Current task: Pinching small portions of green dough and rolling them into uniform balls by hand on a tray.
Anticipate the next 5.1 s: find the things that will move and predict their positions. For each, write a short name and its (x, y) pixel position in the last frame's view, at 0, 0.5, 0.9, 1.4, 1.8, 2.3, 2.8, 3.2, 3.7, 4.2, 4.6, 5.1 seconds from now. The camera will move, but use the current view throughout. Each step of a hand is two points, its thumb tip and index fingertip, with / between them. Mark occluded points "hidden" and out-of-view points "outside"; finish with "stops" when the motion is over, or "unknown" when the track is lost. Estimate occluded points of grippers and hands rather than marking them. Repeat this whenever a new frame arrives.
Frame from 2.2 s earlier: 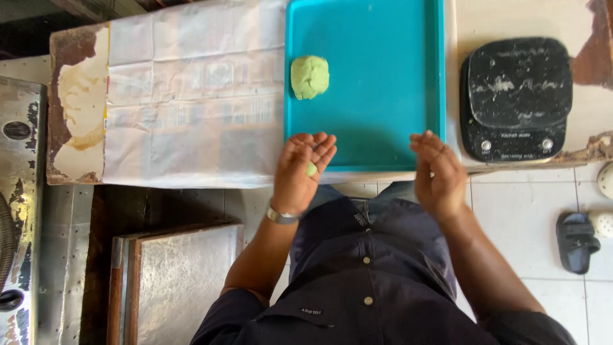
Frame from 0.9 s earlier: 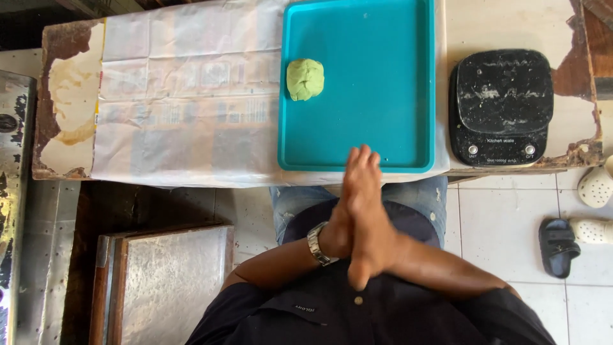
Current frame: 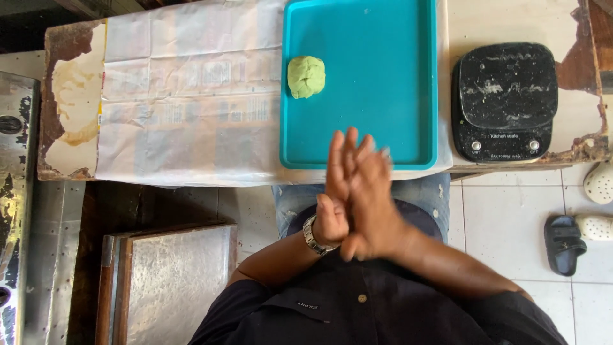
small green dough ball: hidden hidden (362, 160) (344, 175) (332, 186) (324, 179) (329, 177) hidden hidden hidden hidden hidden
left hand: (316, 202)/(337, 132) (326, 182)/(353, 132) (334, 122)/(376, 100) (295, 158)/(340, 122) (330, 160)/(341, 160) (329, 156)/(337, 152) (325, 151)/(337, 149) (352, 190)/(363, 147) (323, 169)/(357, 125) (345, 168)/(369, 119) (331, 163)/(355, 122) (305, 160)/(337, 112)
right hand: (356, 265)/(356, 174) (360, 255)/(367, 148) (470, 121)/(410, 53) (324, 221)/(324, 147) (387, 160)/(398, 137) (375, 190)/(390, 159) (373, 192)/(377, 195) (336, 221)/(343, 142) (326, 287)/(323, 207) (330, 245)/(339, 146) (332, 261)/(329, 172) (325, 243)/(323, 158)

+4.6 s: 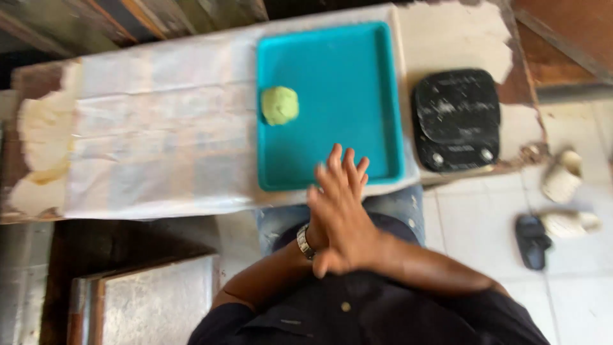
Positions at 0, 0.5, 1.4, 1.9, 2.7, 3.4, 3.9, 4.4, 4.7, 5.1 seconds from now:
left hand: (308, 183)/(327, 144) (282, 183)/(310, 136) (306, 246)/(300, 177) (285, 188)/(324, 147) (300, 176)/(340, 150) (305, 142)/(352, 123) (294, 141)/(346, 122) (305, 137)/(353, 121) (304, 137)/(354, 121) (288, 148)/(321, 115)
right hand: (316, 278)/(306, 192) (307, 261)/(299, 180) (312, 241)/(311, 161) (318, 240)/(319, 168) (307, 250)/(304, 176) (336, 175)/(339, 131) (299, 205)/(302, 127) (404, 134)/(384, 65) (324, 191)/(320, 119) (298, 206)/(304, 130)

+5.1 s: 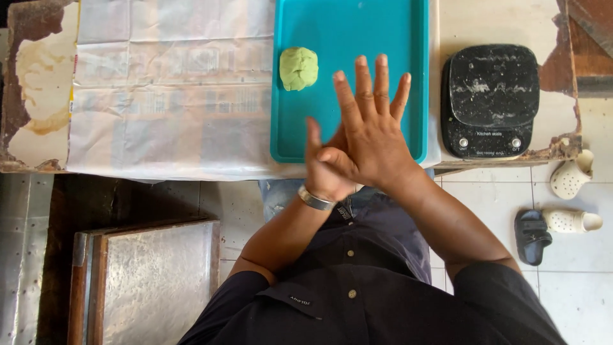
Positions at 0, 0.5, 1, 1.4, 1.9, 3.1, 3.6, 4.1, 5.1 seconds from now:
left hand: (309, 118)/(349, 84) (316, 107)/(367, 89) (318, 114)/(366, 88) (300, 135)/(344, 89) (332, 107)/(382, 91) (326, 115)/(379, 101) (313, 162)/(332, 113) (308, 132)/(346, 91) (341, 112)/(379, 112)
right hand: (316, 181)/(330, 100) (318, 181)/(329, 94) (316, 184)/(322, 98) (313, 198)/(311, 120) (378, 160)/(364, 82) (345, 160)/(344, 73) (327, 171)/(335, 89) (316, 195)/(316, 120) (359, 161)/(355, 140)

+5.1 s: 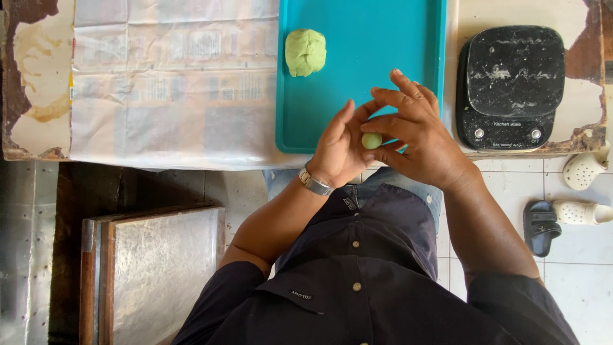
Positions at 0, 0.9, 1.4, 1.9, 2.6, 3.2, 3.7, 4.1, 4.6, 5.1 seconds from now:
small green dough ball: (372, 140) (380, 115) (388, 76) outside outside outside stops
left hand: (350, 100)/(391, 100) (370, 110)/(377, 105) (367, 120)/(364, 97) (359, 153)/(359, 136) (343, 154)/(344, 147) (344, 152)/(345, 147) (345, 152)/(347, 146) stops
right hand: (367, 153)/(364, 130) (378, 124)/(384, 101) (388, 81)/(386, 67) outside outside outside outside outside outside outside

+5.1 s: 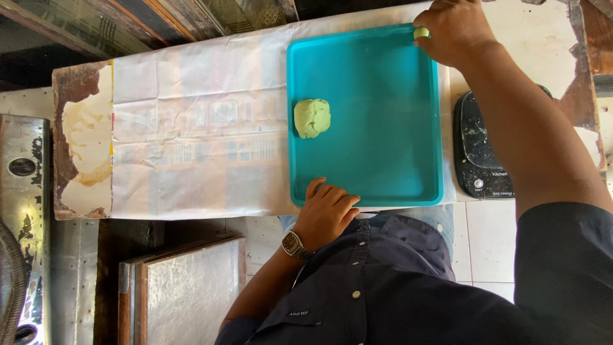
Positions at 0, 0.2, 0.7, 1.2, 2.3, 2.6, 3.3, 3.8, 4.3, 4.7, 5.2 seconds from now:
small green dough piece: hidden hidden hidden hidden (390, 62) (392, 61) (379, 75) (377, 76) (377, 78) (370, 75) (379, 72)
left hand: (357, 208)/(356, 201) (358, 207)/(357, 200) (358, 208)/(357, 200) (328, 137)/(298, 86) (351, 109)/(342, 79) (381, 80)/(372, 56) (372, 77)/(371, 65) (370, 75)/(369, 71) (384, 83)/(373, 79) (367, 73)/(369, 70) (377, 82)/(375, 64)
right hand: (416, 43)/(417, 21) (413, 40)/(415, 23) (413, 41)/(416, 21) (309, 126)/(304, 97) (382, 72)/(390, 45) (392, 61)/(388, 55) (376, 75)/(373, 71) (380, 74)/(374, 68) (376, 82)/(377, 73) (372, 84)/(373, 69) (383, 74)/(379, 64)

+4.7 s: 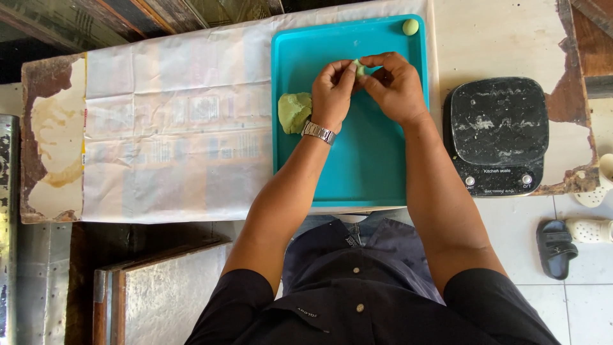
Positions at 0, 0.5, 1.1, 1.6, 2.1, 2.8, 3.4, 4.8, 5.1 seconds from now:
small green dough piece: (358, 68) (367, 65) (365, 71) (368, 69) (365, 72) (362, 70) (354, 74) (354, 90) (355, 88)
left hand: (354, 66)/(357, 64) (365, 75)/(363, 58) (366, 74)/(364, 64) (363, 71)/(365, 59) (362, 71)/(362, 58) (357, 67)/(358, 68) (363, 72)/(361, 60) (364, 86)/(343, 53) (368, 82)/(345, 54)
right hand: (360, 78)/(361, 61) (371, 67)/(367, 57) (372, 67)/(372, 58) (371, 67)/(372, 61) (371, 67)/(366, 65) (358, 79)/(359, 62) (357, 77)/(357, 55) (351, 97)/(345, 85) (353, 96)/(352, 80)

